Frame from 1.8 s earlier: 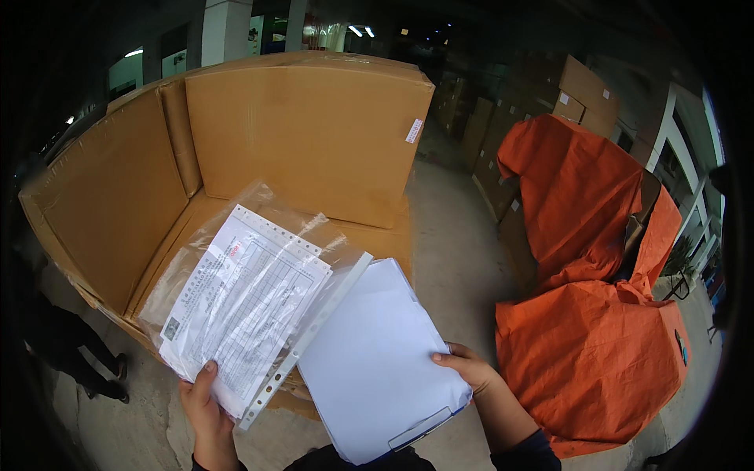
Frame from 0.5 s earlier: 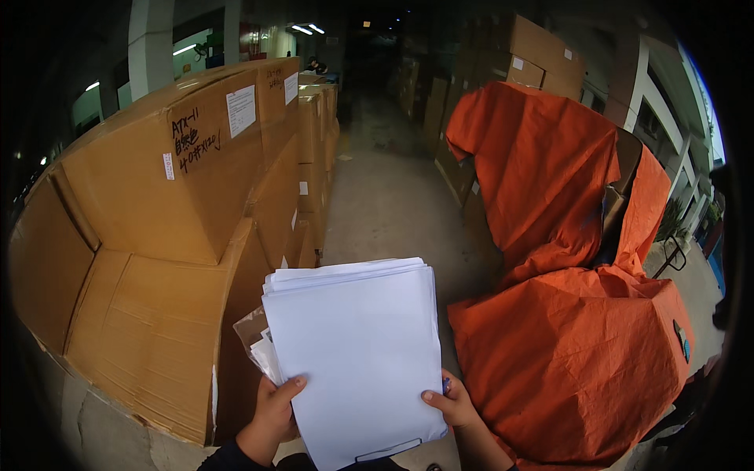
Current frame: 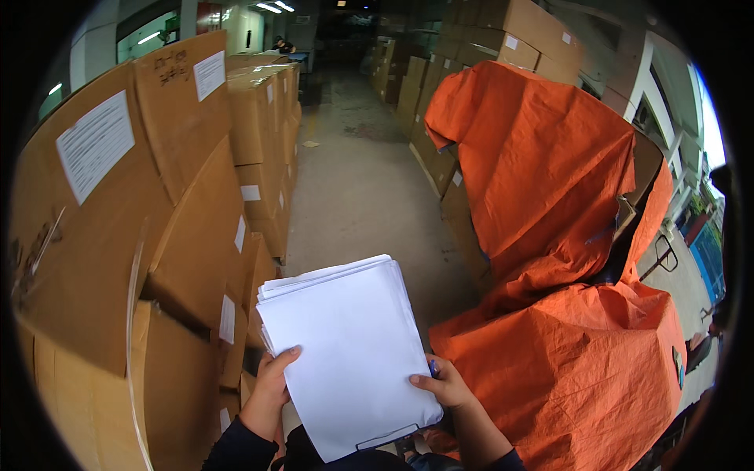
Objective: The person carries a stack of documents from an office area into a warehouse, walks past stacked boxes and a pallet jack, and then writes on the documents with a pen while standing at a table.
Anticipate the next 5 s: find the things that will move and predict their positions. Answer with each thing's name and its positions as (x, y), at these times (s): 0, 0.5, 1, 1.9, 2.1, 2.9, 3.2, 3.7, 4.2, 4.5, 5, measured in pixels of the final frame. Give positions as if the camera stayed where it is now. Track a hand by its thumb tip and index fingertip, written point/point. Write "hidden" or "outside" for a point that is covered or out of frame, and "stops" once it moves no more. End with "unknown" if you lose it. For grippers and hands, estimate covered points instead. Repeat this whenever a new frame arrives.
clipboard with white paper stack: (349, 357) (330, 193) (335, 127) (336, 76) (333, 75) (326, 67) (325, 67) (324, 69) (328, 64) (334, 64) (340, 63)
clear plastic document sleeve: (231, 253) (276, 156) (297, 120) (315, 75) hidden hidden hidden hidden hidden hidden hidden
blue ballpoint pen: (434, 369) (419, 224) (371, 103) (348, 68) (347, 71) (337, 64) (335, 64) (347, 71) (343, 67) (348, 67) (342, 56)
left hand: (293, 353)/(298, 341) (292, 181)/(299, 187) (315, 122)/(314, 127) (325, 78)/(324, 80) (321, 74)/(321, 76) (315, 64)/(316, 66) (314, 64)/(315, 66) (316, 63)/(318, 65) (323, 58)/(324, 60) (329, 59)/(330, 61) (340, 61)/(341, 63)
right hand: (412, 377)/(404, 365) (426, 213)/(409, 221) (368, 101)/(365, 103) (345, 68)/(347, 65) (342, 68)/(346, 71) (332, 62)/(332, 64) (330, 62)/(330, 64) (345, 69)/(345, 72) (341, 66)/(341, 67) (346, 66)/(347, 67) (343, 56)/(344, 56)

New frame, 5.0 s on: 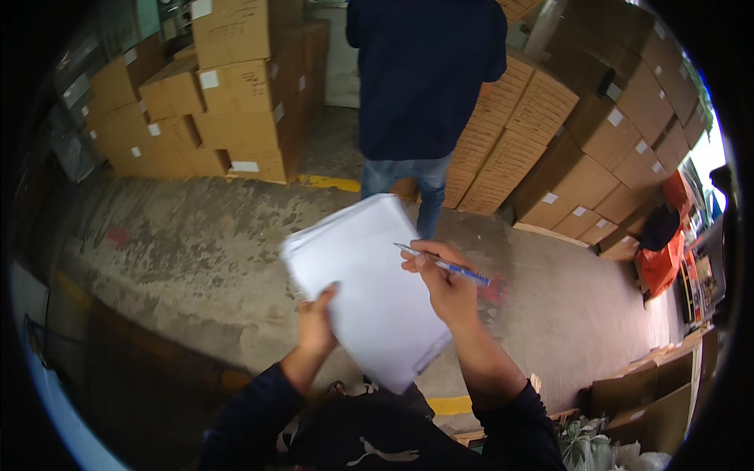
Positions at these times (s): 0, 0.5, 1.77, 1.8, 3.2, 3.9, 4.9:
clipboard with white paper stack: (371, 292) (422, 341) (403, 356) (403, 356) (405, 351) (408, 347) (409, 344)
blue ballpoint pen: (445, 265) (413, 294) (390, 306) (390, 306) (392, 296) stops
left hand: (333, 288)/(334, 278) (387, 329)/(394, 320) (369, 347)/(376, 336) unknown
right hand: (422, 258)/(417, 249) (388, 298)/(383, 294) (361, 307)/(360, 306) (361, 307)/(360, 306) (366, 300)/(364, 300) (362, 301)/(364, 297) (373, 298)/(367, 286)

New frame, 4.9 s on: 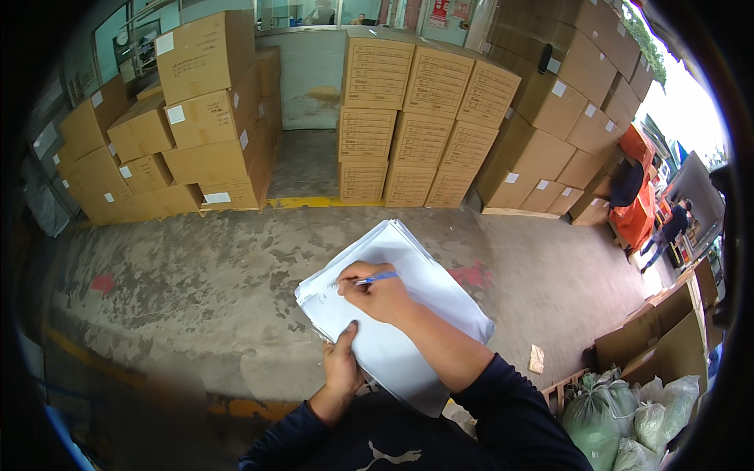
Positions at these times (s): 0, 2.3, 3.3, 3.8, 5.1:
clipboard with white paper stack: (391, 324) outside outside stops
blue ballpoint pen: (368, 280) outside outside outside hidden
left hand: (352, 325)/(348, 310) outside outside outside outside
right hand: (349, 284)/(343, 275) outside outside outside unknown

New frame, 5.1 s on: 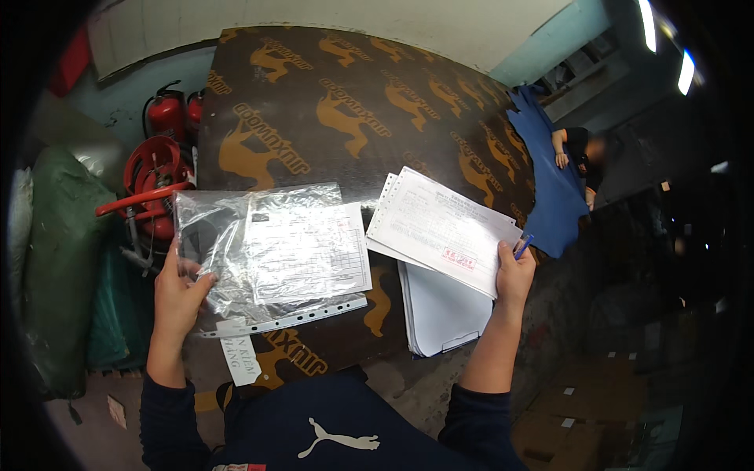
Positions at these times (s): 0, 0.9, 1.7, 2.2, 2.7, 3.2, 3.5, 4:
clear plastic document sleeve: (271, 259) (231, 250) stops
blue ballpoint pen: (522, 247) (481, 248) (532, 266) (528, 264) (510, 260) (533, 274) (529, 280) (524, 269)
perforated forms with red stamps: (445, 232) (369, 251) (347, 251) (345, 247) (333, 253) (363, 258) (365, 253) (348, 257)
single perforated form with red stamp: (450, 230) (376, 249) (461, 197) (450, 207) (417, 225) (477, 197) (496, 200) (441, 221)
left hand: (209, 279)/(184, 237) (287, 274)/(301, 269) (277, 261)/(291, 259) (276, 260)/(292, 260) (283, 262)/(297, 262) (292, 274)/(300, 267) stops
right hand: (504, 242)/(501, 236) (457, 241)/(449, 231) (520, 243)/(512, 229) (515, 244)/(508, 232) (490, 247)/(483, 238) (528, 251)/(519, 239) (537, 258)/(529, 245) (511, 251)/(500, 241)

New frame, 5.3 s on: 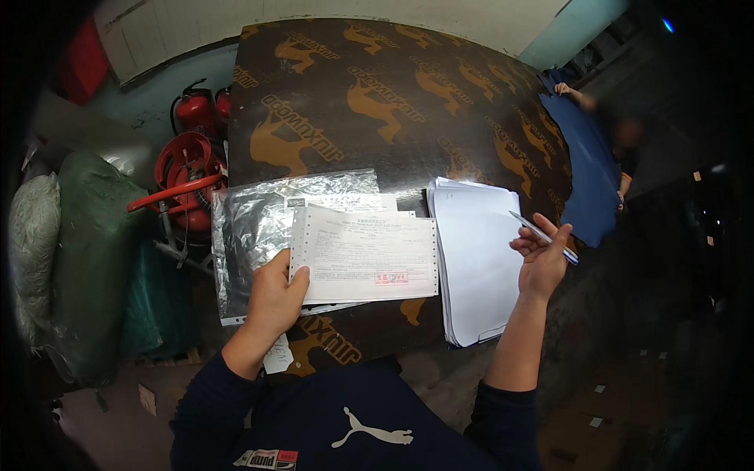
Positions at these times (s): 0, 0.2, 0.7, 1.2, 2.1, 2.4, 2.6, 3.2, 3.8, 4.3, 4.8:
blue ballpoint pen: (544, 237) (507, 217) (483, 210) (491, 228) (484, 236) (488, 235) (488, 235) (493, 235) (503, 234) (521, 233) (489, 265)
perforated forms with red stamps: (365, 256) (362, 254) (359, 250) (356, 244) (354, 242) (354, 241) (349, 238) (343, 230) (339, 228) (332, 209) (325, 210)
single perforated form with red stamp: (368, 258) (364, 257) (360, 251) (358, 246) (357, 244) (357, 244) (351, 242) (354, 232) (343, 232) (340, 216) (335, 218)
left hand: (304, 268)/(306, 262) (297, 266)/(301, 258) (295, 266)/(298, 257) (293, 265)/(298, 256) (293, 263)/(298, 258) (294, 263)/(297, 253) (289, 261)/(295, 251) (282, 257)/(284, 238) (290, 261)/(287, 238) (274, 258)/(275, 238) (269, 257)/(264, 232)
right hand: (571, 227)/(535, 218) (496, 207)/(490, 202) (471, 200)/(467, 204) (475, 219)/(470, 220) (466, 229)/(463, 230) (471, 228)/(468, 230) (470, 228)/(467, 230) (476, 227)/(472, 230) (491, 222)/(485, 220) (518, 215)/(502, 206) (473, 255)/(468, 253)

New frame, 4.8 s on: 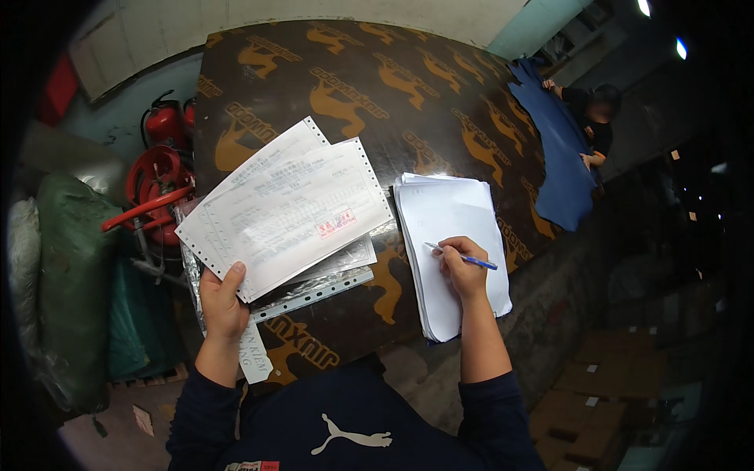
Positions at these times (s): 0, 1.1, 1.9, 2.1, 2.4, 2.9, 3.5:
blue ballpoint pen: (463, 257) (463, 260) (462, 241) (463, 240) (453, 234) stops
right hand: (446, 248)/(441, 246) (445, 250)/(441, 251) (448, 234)/(443, 231) (450, 233)/(445, 228) (439, 225)/(434, 222) stops

